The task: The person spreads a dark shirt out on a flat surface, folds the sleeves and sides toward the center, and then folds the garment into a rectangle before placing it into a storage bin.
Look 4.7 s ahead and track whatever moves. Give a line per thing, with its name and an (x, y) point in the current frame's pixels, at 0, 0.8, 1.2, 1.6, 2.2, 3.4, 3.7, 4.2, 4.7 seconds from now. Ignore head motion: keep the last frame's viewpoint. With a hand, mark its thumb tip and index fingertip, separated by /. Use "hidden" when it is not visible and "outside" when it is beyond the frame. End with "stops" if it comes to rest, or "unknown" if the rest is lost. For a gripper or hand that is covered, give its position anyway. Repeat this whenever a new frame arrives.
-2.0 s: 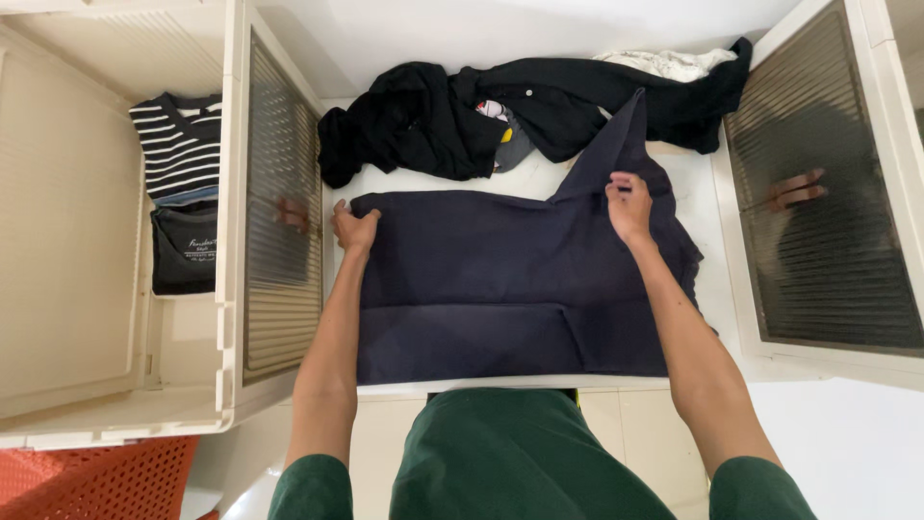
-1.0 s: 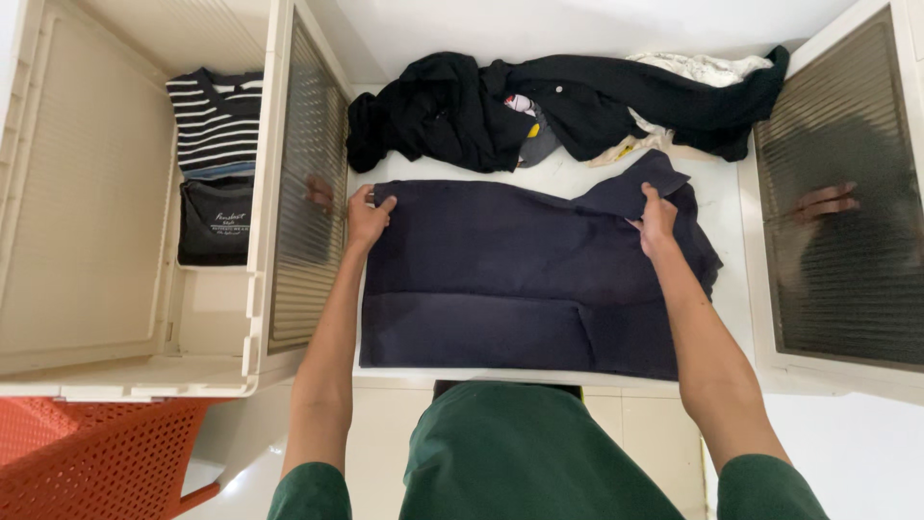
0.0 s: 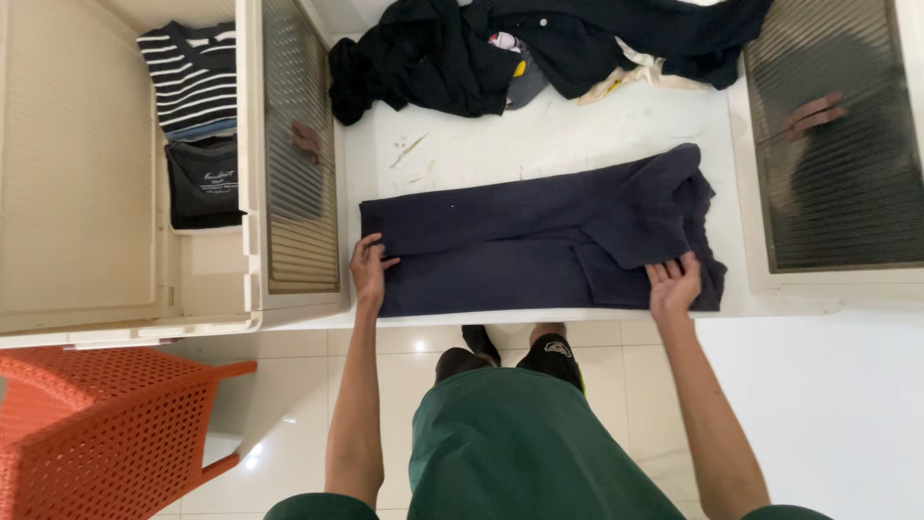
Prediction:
left hand: (378, 244)/(381, 238) (388, 250)/(377, 242) (384, 250)/(377, 240) (382, 248)/(386, 238) (381, 251)/(384, 236) (369, 230)/(362, 213) (374, 246)/(364, 227) (380, 251)/(369, 231) (373, 231)/(364, 218)
right hand: (687, 250)/(673, 243) (666, 280)/(670, 277) (690, 280)/(682, 287) (660, 233)/(688, 213) (674, 229)/(674, 213) (690, 236)/(693, 204) (697, 246)/(689, 219) (686, 232)/(692, 210) (690, 206)/(694, 209)

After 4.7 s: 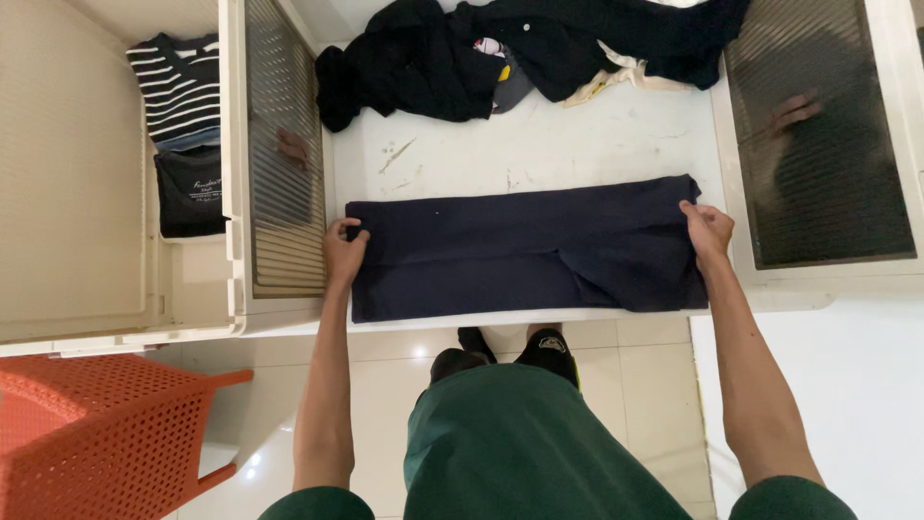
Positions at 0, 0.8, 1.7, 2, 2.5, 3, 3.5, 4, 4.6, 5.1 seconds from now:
left hand: (365, 233)/(355, 220) (366, 229)/(363, 198) (383, 224)/(372, 200) (471, 222)/(461, 191) (410, 221)/(391, 195) (447, 238)/(441, 209) (432, 228)/(410, 201) (513, 233)/(501, 201) (396, 219)/(368, 196) (532, 287)/(527, 257)
right hand: (679, 204)/(684, 207) (679, 219)/(681, 179) (655, 203)/(670, 176) (522, 216)/(522, 193) (606, 206)/(615, 179) (623, 205)/(643, 176) (627, 204)/(648, 177) (545, 211)/(557, 179) (638, 204)/(655, 177) (568, 262)/(564, 242)

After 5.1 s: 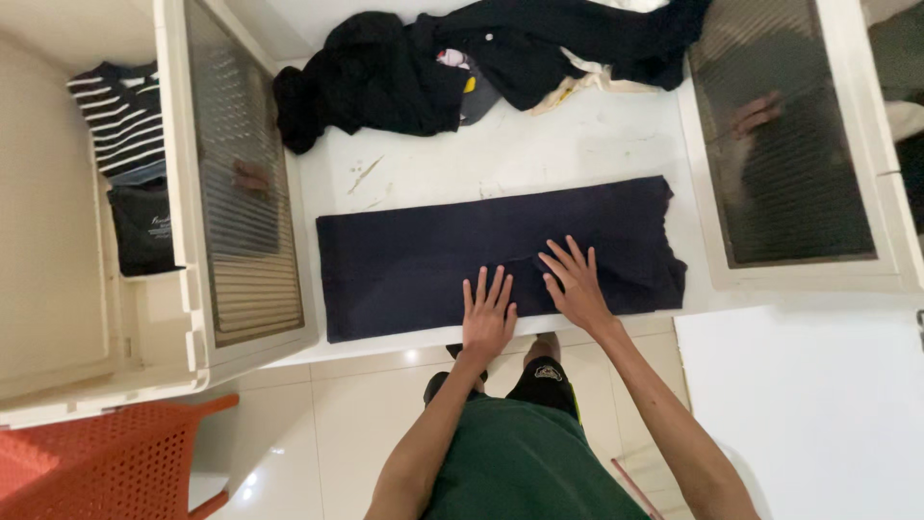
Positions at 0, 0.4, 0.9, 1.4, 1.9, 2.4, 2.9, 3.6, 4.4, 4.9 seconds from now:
dark navy shirt: (500, 260) (500, 260) (507, 267) (511, 271) (517, 275) (518, 271) (523, 276) (521, 273) (515, 267) (518, 265)
left hand: (514, 303)/(508, 272) (522, 313)/(518, 284) (569, 298)/(551, 281) (577, 313)/(574, 295) (587, 317)/(587, 292) (557, 319)/(553, 307) (576, 334)/(579, 305) (568, 291)/(554, 285) (558, 235)/(563, 220) (551, 244)/(559, 217)
right hand: (549, 277)/(545, 256) (613, 296)/(605, 276) (611, 324)/(615, 309) (640, 273)/(635, 274) (627, 326)/(632, 297) (629, 342)/(625, 325) (657, 294)/(657, 287) (651, 266)/(659, 280) (643, 233)/(645, 205) (649, 240)/(652, 205)

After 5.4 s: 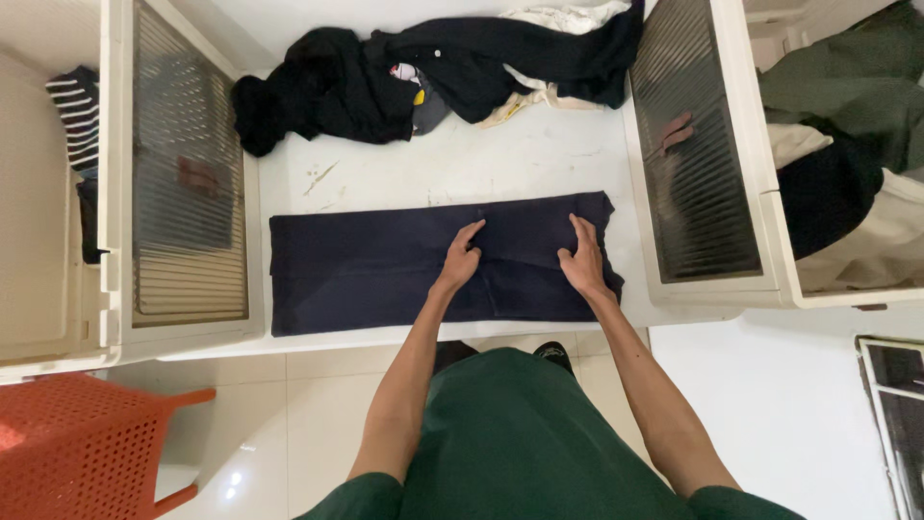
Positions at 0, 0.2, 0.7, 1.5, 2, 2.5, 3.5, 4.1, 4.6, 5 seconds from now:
left hand: (477, 254)/(483, 221) (487, 259)/(484, 223) (482, 260)/(481, 221) (498, 284)/(498, 249) (500, 286)/(499, 251) (501, 286)/(500, 250) (475, 291)/(462, 256) (352, 300)/(324, 279) (420, 277)/(407, 243) (320, 278)/(297, 255)
right hand: (563, 253)/(572, 215) (563, 256)/(574, 214) (560, 262)/(572, 218) (560, 279)/(573, 254) (528, 295)/(540, 265) (536, 275)/(550, 250) (551, 300)/(571, 270) (547, 287)/(564, 265) (511, 260)/(529, 230) (509, 262)/(527, 232)

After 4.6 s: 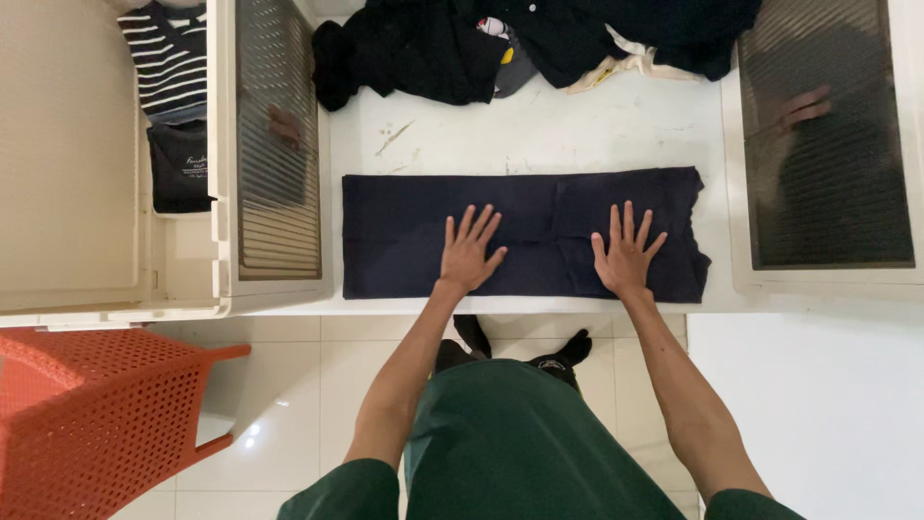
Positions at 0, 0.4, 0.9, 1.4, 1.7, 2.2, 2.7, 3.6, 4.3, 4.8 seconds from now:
dark navy shirt: (523, 235) (523, 235) (523, 235) (523, 235) (523, 235) (523, 235) (523, 235) (543, 234) stops
left hand: (502, 247)/(492, 211) (397, 240)/(375, 214) (499, 249)/(490, 216) (423, 236)/(396, 216) (500, 253)/(471, 220) (480, 255)/(455, 225) (437, 250)/(413, 225) (384, 238)/(368, 255) (366, 220)/(368, 236) (377, 213)/(381, 226)
right hand: (595, 237)/(617, 207) (595, 239)/(616, 210) (596, 238)/(617, 209) (605, 237)/(626, 211) (617, 238)/(635, 210) (632, 236)/(648, 209) (643, 237)/(658, 212) (643, 240)/(662, 215) (642, 242)/(663, 216) (641, 247)/(659, 221)

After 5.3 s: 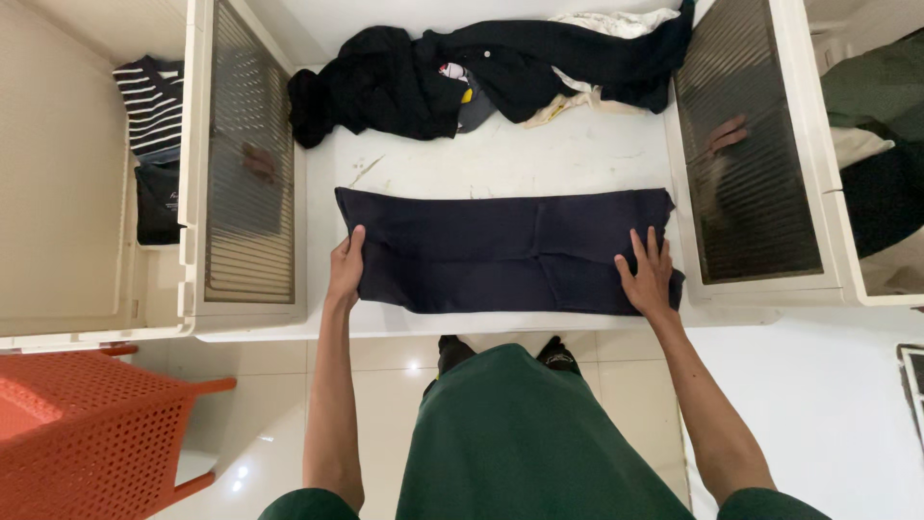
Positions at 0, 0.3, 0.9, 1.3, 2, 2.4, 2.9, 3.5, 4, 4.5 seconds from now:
dark navy shirt: (511, 254) (528, 252) (542, 255) (537, 258) (557, 252) (560, 252) (565, 249) (559, 246) (564, 247) (555, 250)
left hand: (360, 228)/(375, 234) (378, 223)/(395, 237) (441, 215)/(448, 230) (504, 223)/(505, 232) (587, 232)/(567, 216) (610, 260)/(607, 241) (480, 255)/(477, 231) (480, 260)/(472, 230) (482, 276)/(466, 248) (474, 286)/(464, 252)
right hand: (616, 258)/(631, 231) (607, 259)/(625, 231) (570, 262)/(589, 233) (561, 269)/(575, 238) (612, 229)/(583, 224) (608, 232)/(598, 229) (615, 241)/(617, 203) (617, 247)/(631, 226) (612, 266)/(628, 236) (620, 275)/(624, 255)

